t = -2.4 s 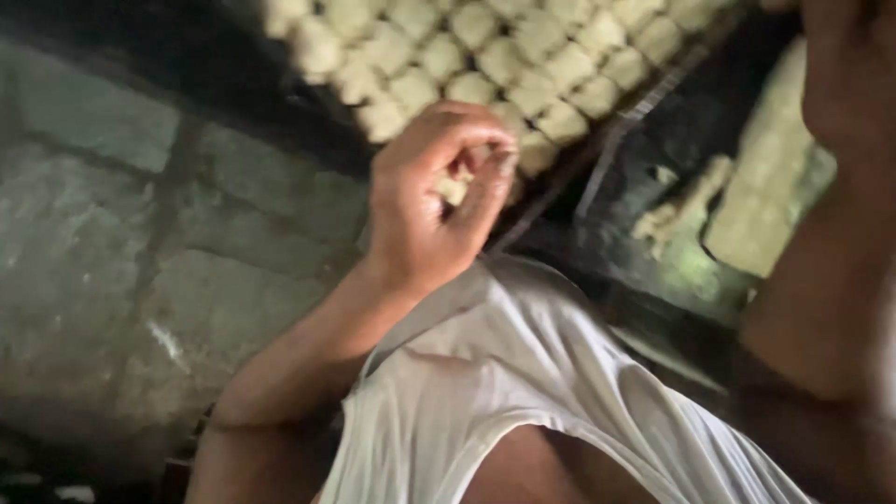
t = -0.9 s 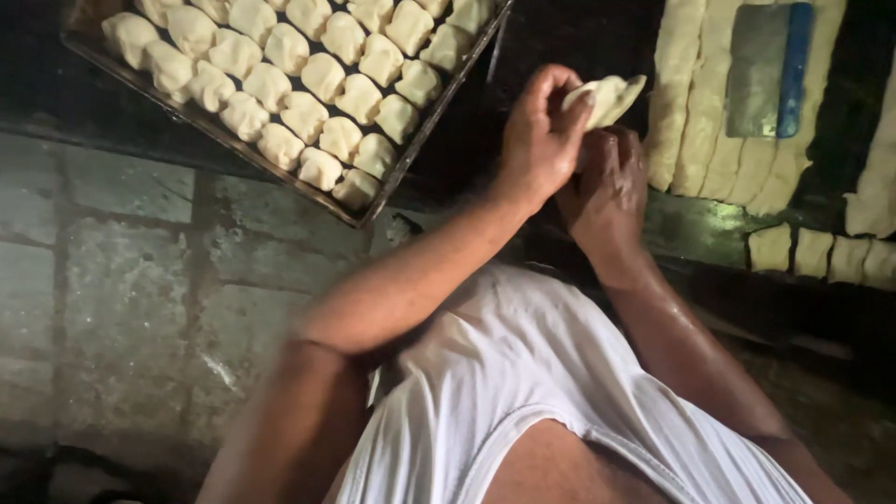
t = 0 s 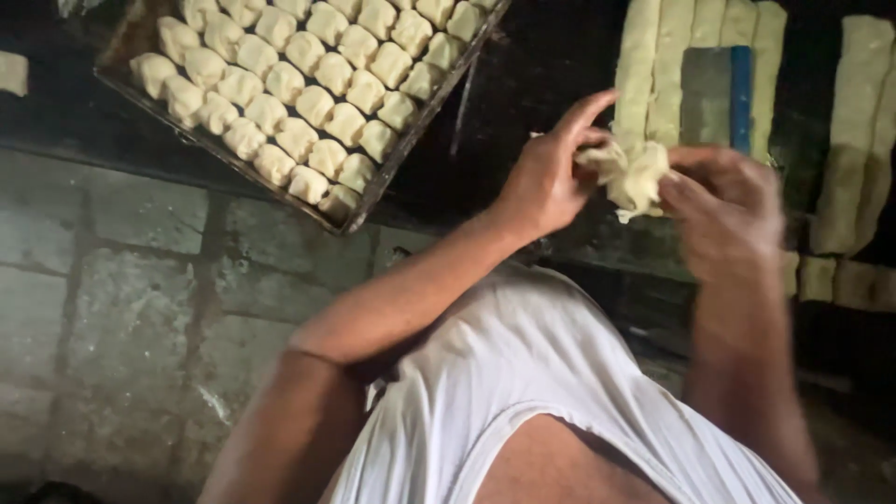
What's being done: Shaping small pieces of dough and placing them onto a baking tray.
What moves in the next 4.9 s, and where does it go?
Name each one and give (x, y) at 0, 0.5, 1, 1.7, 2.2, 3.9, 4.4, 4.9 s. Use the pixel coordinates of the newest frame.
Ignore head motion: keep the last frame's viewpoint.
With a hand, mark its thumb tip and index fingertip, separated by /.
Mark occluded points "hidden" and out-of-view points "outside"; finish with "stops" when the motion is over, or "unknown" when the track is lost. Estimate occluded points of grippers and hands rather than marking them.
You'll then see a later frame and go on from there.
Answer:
small cut dough piece: (627, 174) (629, 192) (593, 188) (599, 183) (570, 165) hidden hidden hidden
left hand: (598, 168)/(610, 89) (628, 208)/(637, 90) (598, 177)/(609, 172) (583, 201)/(575, 78) (576, 177)/(590, 171) (284, 169)/(270, 140) (272, 176)/(257, 149) (317, 155)/(317, 139)
right hand: (671, 179)/(672, 163) (646, 192)/(639, 175) (598, 206)/(607, 197) (615, 185)/(610, 160) (572, 194)/(584, 185) unknown

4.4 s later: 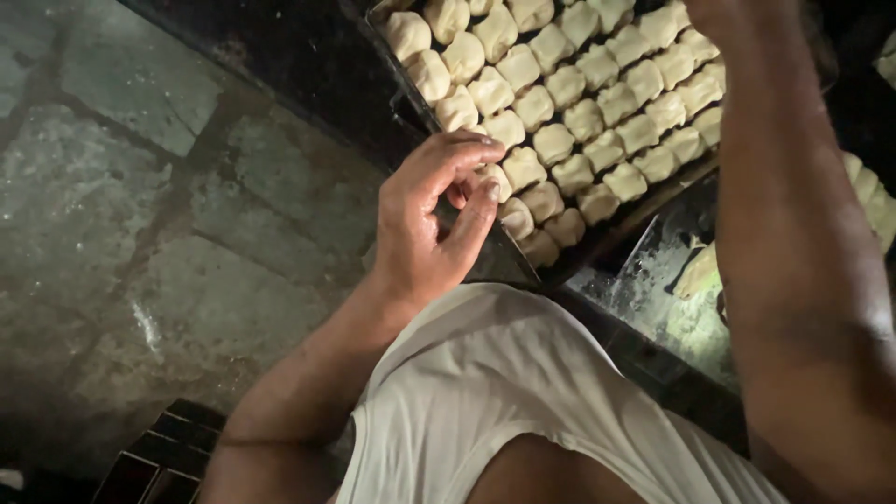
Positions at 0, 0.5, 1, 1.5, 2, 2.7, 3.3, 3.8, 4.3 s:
small cut dough piece: hidden hidden (704, 360) (641, 196) (648, 211) (674, 262) (685, 262) (671, 242) hidden
tapered dough scrap strip: (699, 270) (699, 270) (699, 270) (721, 219) (711, 226) (697, 236) stops
left hand: (493, 182)/(497, 150) (548, 180)/(561, 165) (700, 301)/(714, 283) (661, 217)/(655, 201) (667, 230)/(672, 213) (715, 260)/(718, 270) (718, 314)/(731, 265) (693, 268)/(701, 233) (634, 193)/(641, 131)

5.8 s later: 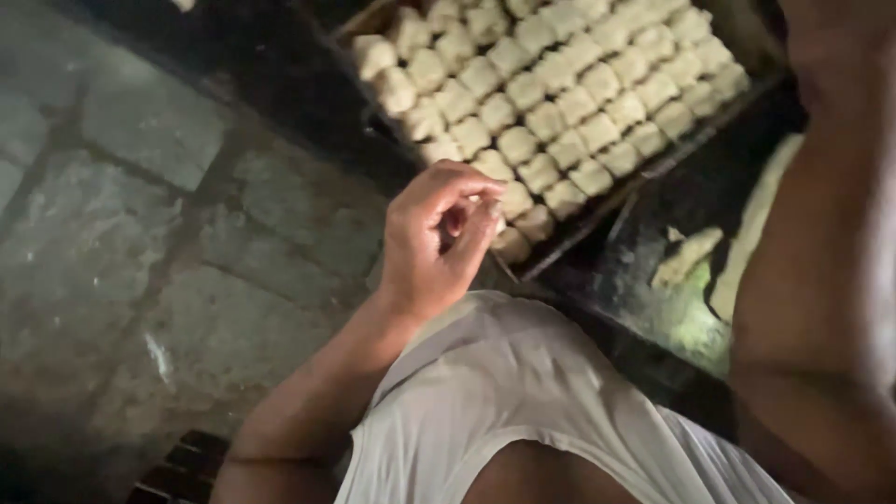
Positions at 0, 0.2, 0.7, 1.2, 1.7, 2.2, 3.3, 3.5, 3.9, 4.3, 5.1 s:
small cut dough piece: hidden hidden (802, 369) (714, 332) (692, 194) (702, 231) (753, 311) (762, 315) (836, 360) (687, 293) (664, 291)
left hand: (496, 205)/(497, 195) (558, 225)/(563, 218) (698, 291)/(703, 289) (677, 325)/(683, 301) (660, 198)/(662, 169) (675, 236)/(683, 221) (729, 315)/(724, 292) (719, 320)/(704, 305) (634, 271)/(617, 273) (656, 292)/(651, 239) (628, 270)/(632, 218)
right hand: (827, 45)/(839, 44) (749, 202)/(754, 199) (811, 362)/(799, 345) (718, 334)/(716, 326) (634, 246)/(644, 216) (717, 275)/(708, 261) (722, 274)/(728, 269) (732, 290)/(737, 278) (812, 321)/(818, 319) (676, 266)/(674, 253) (661, 289)/(664, 260)

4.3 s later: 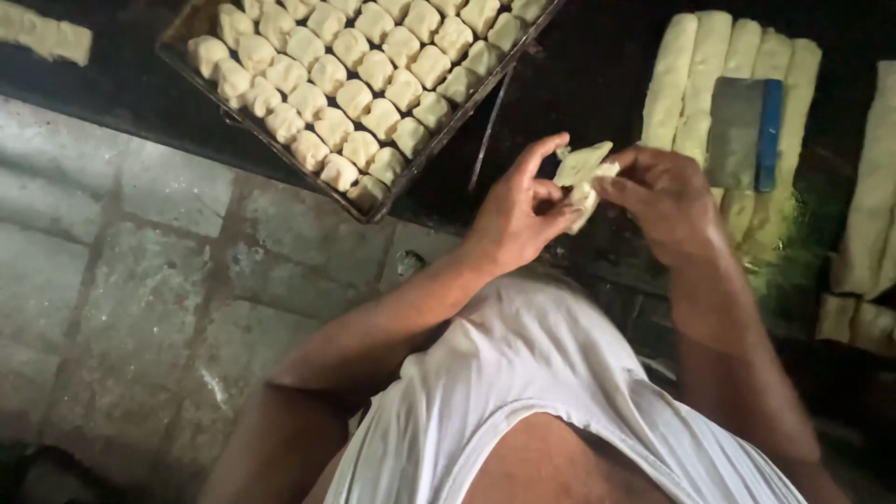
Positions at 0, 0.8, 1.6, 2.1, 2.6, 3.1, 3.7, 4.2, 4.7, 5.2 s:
small cut dough piece: (588, 196) (566, 196) (568, 136) hidden hidden hidden hidden hidden hidden hidden
small cut dough piece: (836, 318) (836, 318) (836, 318) (836, 318) (836, 318) (836, 318) (788, 294) (508, 152) (556, 132) (579, 179)
tapered dough scrap strip: (582, 162) (582, 162) (582, 162) (582, 162) (582, 162) (582, 162) (582, 162) (549, 151) (519, 163) (519, 163)
left hand: (581, 209)/(565, 160) (555, 195)/(549, 145) (377, 157)/(368, 114) (331, 147)/(327, 121) (357, 153)/(355, 134) (483, 159)/(493, 139) (566, 213)/(572, 194) (516, 168)/(522, 148) (557, 141)/(564, 136) (587, 201)/(597, 192)
right hand: (604, 182)/(603, 171) (584, 205)/(574, 174) (586, 137)/(576, 112) outside unknown

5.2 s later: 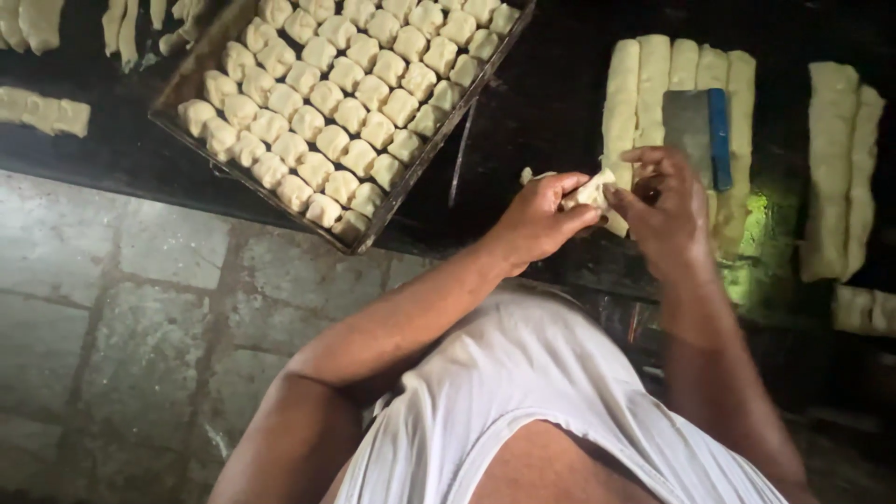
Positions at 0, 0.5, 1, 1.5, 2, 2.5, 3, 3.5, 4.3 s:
small cut dough piece: (589, 192) (577, 204) (590, 222) (543, 226) (538, 220) (541, 214) (540, 204) hidden hidden
left hand: (600, 211)/(607, 202) (573, 186)/(582, 193) (577, 232)/(555, 238) (531, 235)/(516, 213) (541, 226)/(553, 207) (534, 219)/(500, 150) (367, 181)/(332, 132) (317, 186)/(294, 150) (297, 187)/(285, 167)
right hand: (609, 189)/(626, 169) (580, 228)/(583, 211) (620, 206)/(630, 196) (567, 224)/(562, 197) (552, 260)/(555, 233) (544, 212)/(552, 177) (546, 216)/(555, 183) outside outside

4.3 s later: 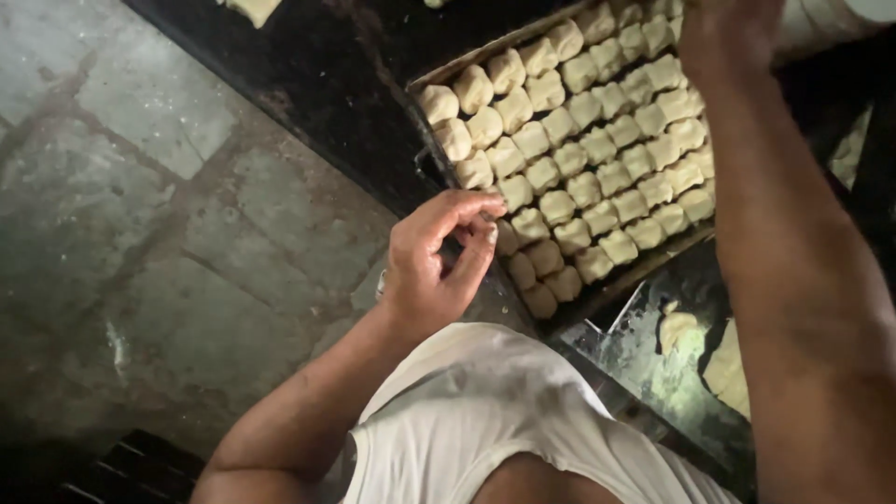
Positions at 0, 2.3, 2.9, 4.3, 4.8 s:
left hand: (489, 230)/(496, 206) (338, 360)/(333, 362) (360, 373)/(356, 377) (334, 330)/(331, 331) (338, 327)/(334, 330)
right hand: (714, 7)/outside (675, 111)/(706, 74) (487, 116)/(493, 57) (555, 147)/(561, 209) (561, 123)/(582, 71)

